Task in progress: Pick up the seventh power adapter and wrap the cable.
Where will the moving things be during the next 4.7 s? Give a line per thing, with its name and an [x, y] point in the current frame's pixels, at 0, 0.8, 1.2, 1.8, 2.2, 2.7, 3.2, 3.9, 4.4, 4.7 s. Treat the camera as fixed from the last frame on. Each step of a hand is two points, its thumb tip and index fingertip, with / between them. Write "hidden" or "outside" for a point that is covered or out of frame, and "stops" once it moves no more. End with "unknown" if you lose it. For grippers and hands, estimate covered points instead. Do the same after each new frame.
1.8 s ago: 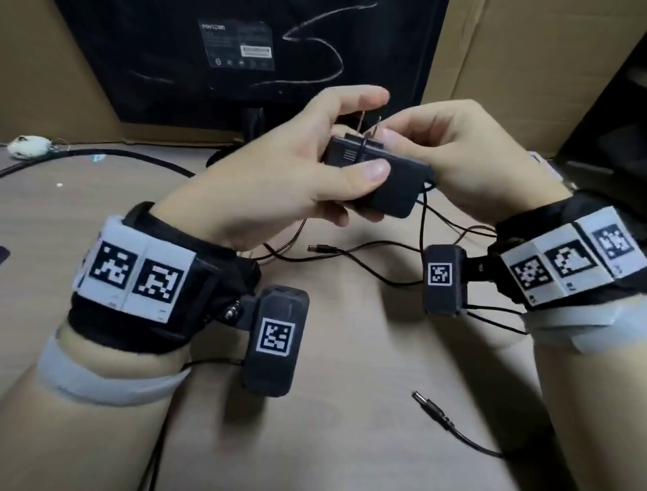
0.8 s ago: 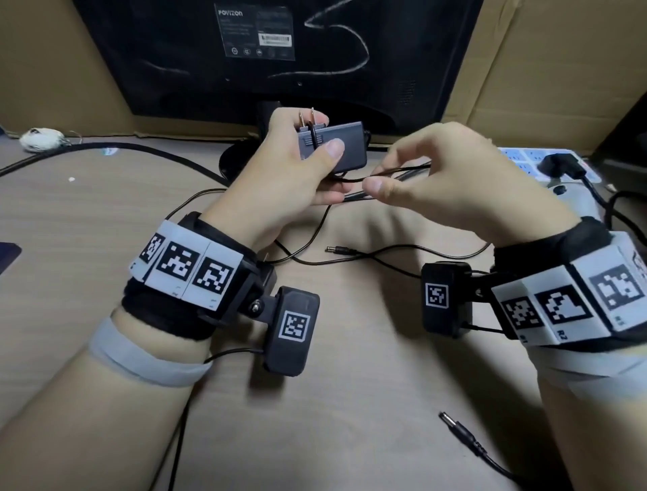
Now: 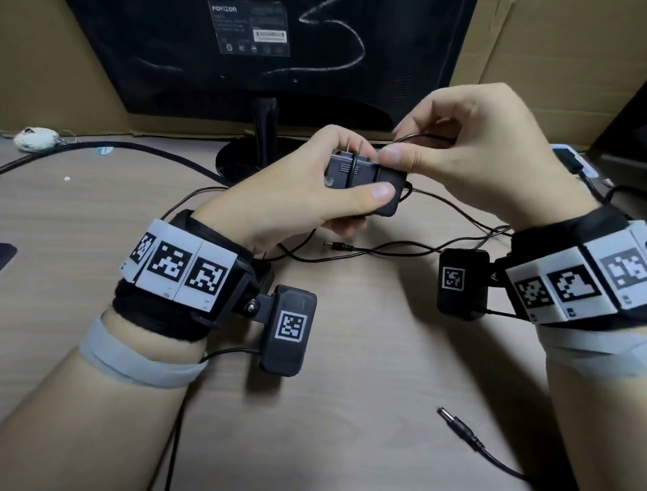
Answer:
black power adapter with cable: [366, 183] [335, 135] [346, 169] [371, 184] [346, 147] [346, 170] [366, 182] [339, 152] [352, 188] [359, 188]
left hand: [381, 194]/[369, 167] [344, 129]/[331, 119] [352, 176]/[349, 149] [365, 195]/[390, 157] [364, 134]/[348, 128] [361, 173]/[351, 151] [362, 207]/[380, 161] [360, 156]/[339, 136] [364, 226]/[371, 169] [393, 206]/[376, 182]
right hand: [377, 147]/[398, 145] [374, 201]/[377, 207] [386, 171]/[393, 166] [385, 148]/[377, 159] [367, 189]/[367, 204] [375, 175]/[393, 169] [383, 141]/[385, 159] [367, 212]/[363, 208] [374, 190]/[407, 170] [372, 166]/[394, 162]

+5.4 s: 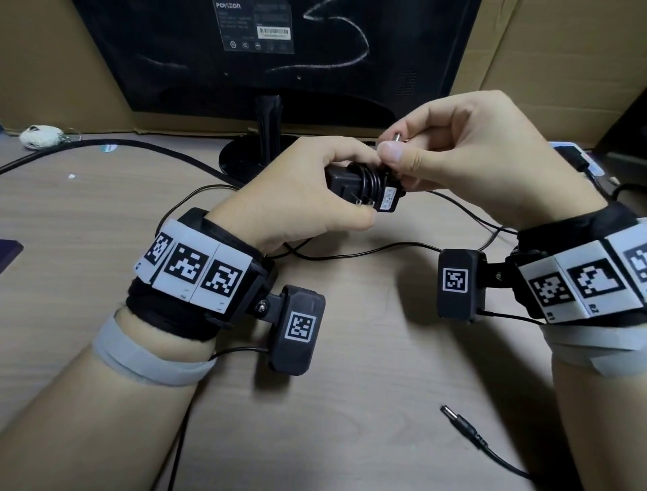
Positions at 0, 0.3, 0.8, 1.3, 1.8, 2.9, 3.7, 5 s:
black power adapter with cable: [365, 186] [365, 182] [355, 176] [350, 177] [340, 165] [335, 165] [334, 174] [321, 166]
left hand: [374, 219]/[390, 175] [404, 209]/[397, 167] [384, 205]/[381, 153] [357, 185]/[379, 157] [350, 176]/[363, 144] [346, 167]/[349, 141] [340, 164]/[349, 152] [329, 149]/[342, 156]
right hand: [383, 154]/[387, 150] [378, 162]/[391, 154] [369, 165]/[388, 157] [378, 164]/[387, 159] [373, 166]/[375, 146] [355, 159]/[366, 135] [346, 196]/[360, 171] [344, 191]/[368, 166]

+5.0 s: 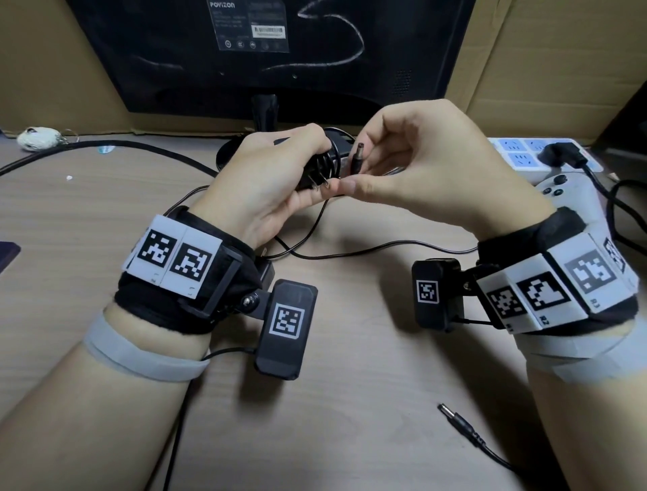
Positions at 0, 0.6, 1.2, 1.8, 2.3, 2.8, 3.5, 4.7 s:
black power adapter with cable: [315, 164] [319, 154] [331, 172] [329, 175] [335, 171] [344, 189] [387, 264] outside
left hand: [324, 148]/[336, 154] [329, 144]/[328, 127] [341, 156]/[345, 148] [327, 141]/[351, 158] [360, 210]/[352, 159] [378, 219]/[359, 175] [412, 282]/[389, 240] outside
right hand: [339, 190]/[362, 164] [354, 153]/[348, 150] [345, 170]/[355, 158] [343, 173]/[356, 156] [348, 166]/[368, 148] [354, 173]/[365, 172] [391, 238]/[399, 255] outside

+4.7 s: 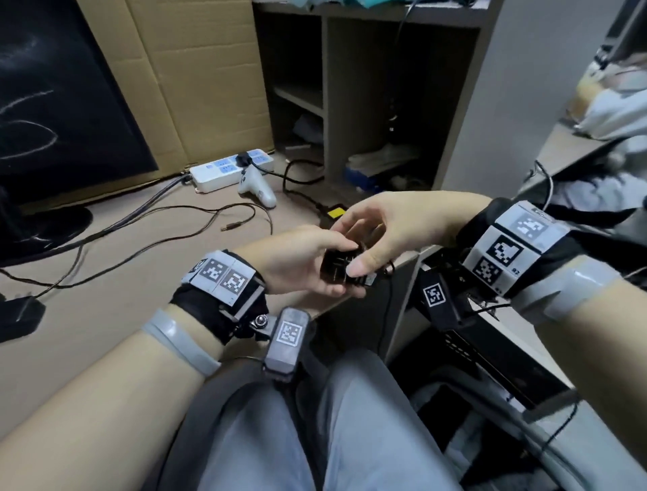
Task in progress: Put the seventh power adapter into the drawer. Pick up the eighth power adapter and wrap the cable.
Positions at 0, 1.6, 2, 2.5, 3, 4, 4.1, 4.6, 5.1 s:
black power adapter with cable: [345, 266] [521, 335] [533, 343] hidden hidden hidden hidden hidden hidden
black power adapter with cable: [18, 317] hidden hidden hidden hidden outside outside outside outside
left hand: [356, 248]/[368, 258] [470, 304]/[460, 315] [469, 306]/[460, 314] [394, 264]/[384, 265] [32, 260]/[14, 274] outside outside outside outside
right hand: [350, 271]/[332, 243] [522, 328]/[505, 319] [529, 322]/[520, 308] [428, 277]/[441, 278] [129, 260]/[138, 236] [21, 328]/outside [13, 331]/outside outside outside

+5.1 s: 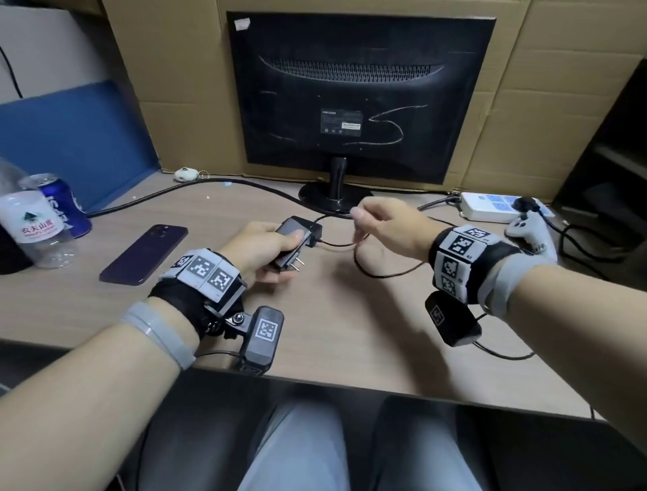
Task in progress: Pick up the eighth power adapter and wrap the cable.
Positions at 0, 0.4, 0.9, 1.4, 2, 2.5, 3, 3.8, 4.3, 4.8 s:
black power adapter with cable: [290, 242] [376, 233] [340, 228] [365, 250] [380, 222] [356, 222] [379, 250] [354, 248] [385, 249] [363, 215]
left hand: [303, 235]/[303, 241] [385, 234]/[397, 210] [352, 224]/[348, 234] [364, 250]/[390, 242] [389, 224]/[397, 219] [363, 217]/[362, 229] [399, 252]/[394, 241] [362, 244]/[360, 236] [405, 265]/[396, 232] [381, 223]/[368, 208]
right hand: [352, 212]/[358, 233] [381, 234]/[380, 240] [363, 258]/[367, 270] [369, 220]/[398, 213] [393, 232]/[391, 250] [381, 238]/[396, 253] [389, 221]/[409, 220] [389, 218]/[395, 230] [396, 212]/[412, 220] [389, 241]/[392, 260]

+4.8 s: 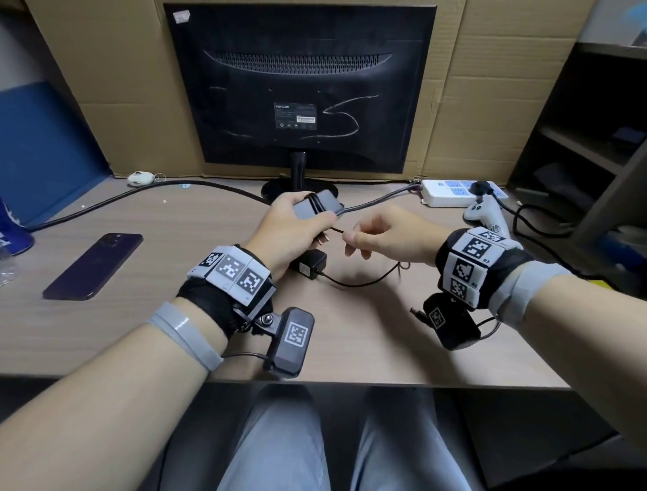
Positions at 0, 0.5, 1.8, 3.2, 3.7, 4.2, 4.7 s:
black power adapter with cable: [317, 209] [335, 238] [331, 245] [326, 212] [323, 210] [317, 217] [315, 224]
left hand: [335, 216]/[323, 201] [346, 259]/[348, 224] [342, 256]/[349, 229] [348, 237]/[339, 201] [344, 225]/[329, 196] [322, 213]/[320, 194] [316, 223]/[318, 204]
right hand: [344, 233]/[350, 252] [343, 210]/[364, 204] [341, 203]/[346, 211] [339, 209]/[350, 206] [345, 191]/[352, 200] [345, 219]/[337, 206] [344, 230]/[338, 226]

